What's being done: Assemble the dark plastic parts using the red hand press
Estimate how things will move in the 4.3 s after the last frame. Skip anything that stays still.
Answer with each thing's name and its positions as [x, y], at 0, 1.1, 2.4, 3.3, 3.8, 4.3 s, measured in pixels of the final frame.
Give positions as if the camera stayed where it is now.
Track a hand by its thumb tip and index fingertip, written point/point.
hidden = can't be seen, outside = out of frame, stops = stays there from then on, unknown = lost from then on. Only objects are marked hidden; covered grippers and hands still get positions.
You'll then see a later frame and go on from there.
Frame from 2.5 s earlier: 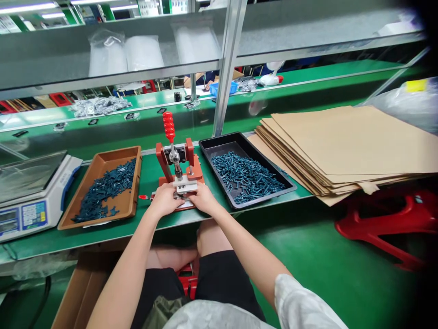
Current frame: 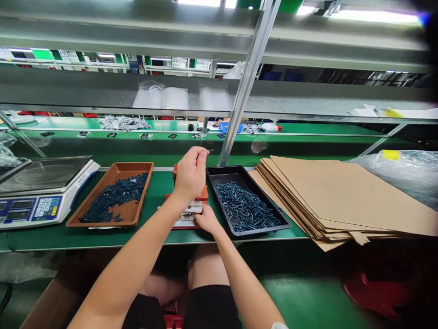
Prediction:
left hand: [203, 151]/[208, 156] [197, 144]/[200, 140] [161, 273]/[164, 259] [122, 327]/[127, 309] [149, 328]/[157, 324] outside
right hand: [195, 214]/[189, 211] [191, 215]/[189, 214] [176, 259]/[174, 261] outside outside outside

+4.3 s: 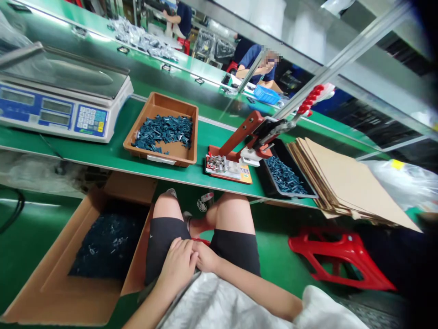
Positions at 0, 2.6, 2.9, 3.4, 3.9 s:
left hand: [195, 253]/[197, 247] [197, 237]/[198, 236] [190, 196]/[191, 199] [170, 158]/[162, 153] [171, 135]/[163, 139]
right hand: [186, 254]/[185, 261] [276, 178]/[273, 178] [279, 172]/[279, 176] [271, 169]/[261, 174] [259, 170]/[251, 171]

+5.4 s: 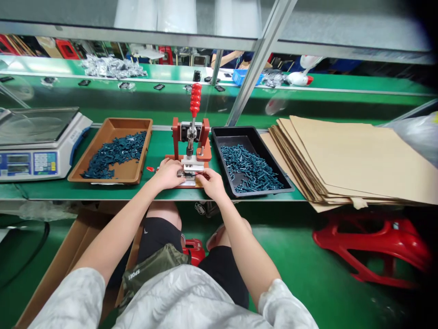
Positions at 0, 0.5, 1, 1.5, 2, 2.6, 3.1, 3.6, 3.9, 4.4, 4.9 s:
small dark plastic part: [181, 173] [182, 175] hidden hidden hidden hidden [174, 200] hidden hidden hidden hidden
thin dark plastic pin: hidden hidden hidden hidden hidden hidden hidden hidden hidden [230, 165] [202, 175]
left hand: [185, 179]/[186, 174] [185, 177]/[186, 173] [172, 159]/[169, 147] [185, 121]/[174, 97] [210, 140]/[211, 127] [168, 163]/[170, 162] [167, 206]/[168, 197] unknown
right hand: [197, 175]/[196, 174] [192, 174]/[187, 170] [192, 173]/[188, 170] [193, 172]/[190, 168] [196, 174]/[190, 168] [190, 174]/[188, 164] [182, 196]/[177, 196] [234, 175]/[230, 173] [235, 176]/[232, 174] [234, 170]/[231, 168] [205, 178]/[202, 177]

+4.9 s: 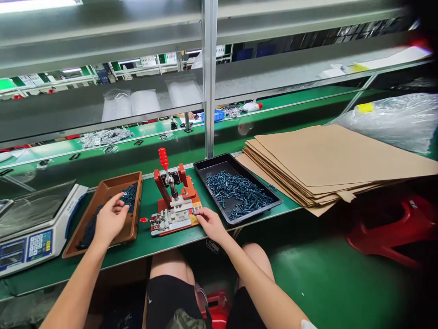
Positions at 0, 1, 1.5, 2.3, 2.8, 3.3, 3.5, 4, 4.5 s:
left hand: [129, 206]/[126, 197] [178, 213]/[179, 211] [180, 222]/[181, 214] [181, 221]/[182, 216] [179, 222]/[181, 217] [139, 205]/[136, 200] [157, 205]/[156, 194] [155, 188]/[154, 178] [185, 191]/[179, 181]
right hand: [197, 216]/[195, 215] [199, 216]/[195, 215] [184, 213]/[179, 210] [184, 215]/[179, 212] [186, 214]/[178, 211] stops

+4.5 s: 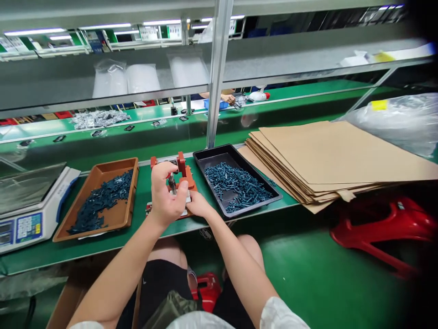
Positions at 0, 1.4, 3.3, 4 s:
left hand: [185, 183]/[178, 171] [139, 198]/[151, 199] [165, 313]/[170, 306] [128, 200]/[133, 195]
right hand: [185, 205]/[178, 200] [180, 204]/[177, 197] [224, 190]/[223, 191] [223, 200]/[218, 198]

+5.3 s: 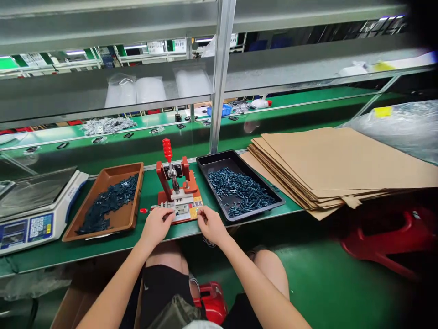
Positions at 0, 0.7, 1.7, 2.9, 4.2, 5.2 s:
red ribbed press lever: [167, 150] [167, 150] [167, 150] [167, 150] [172, 150] [182, 149]
small dark plastic part: [171, 213] hidden [178, 210] hidden hidden [168, 241]
left hand: [174, 214]/[175, 213] [179, 207]/[179, 204] [181, 212]/[182, 207] [171, 196]/[166, 184] [182, 151]/[171, 132] [162, 249]/[162, 237]
right hand: [198, 216]/[195, 215] [200, 210]/[196, 209] [185, 207]/[182, 204] [188, 205]/[182, 200] [190, 204]/[185, 198] [176, 237]/[172, 238]

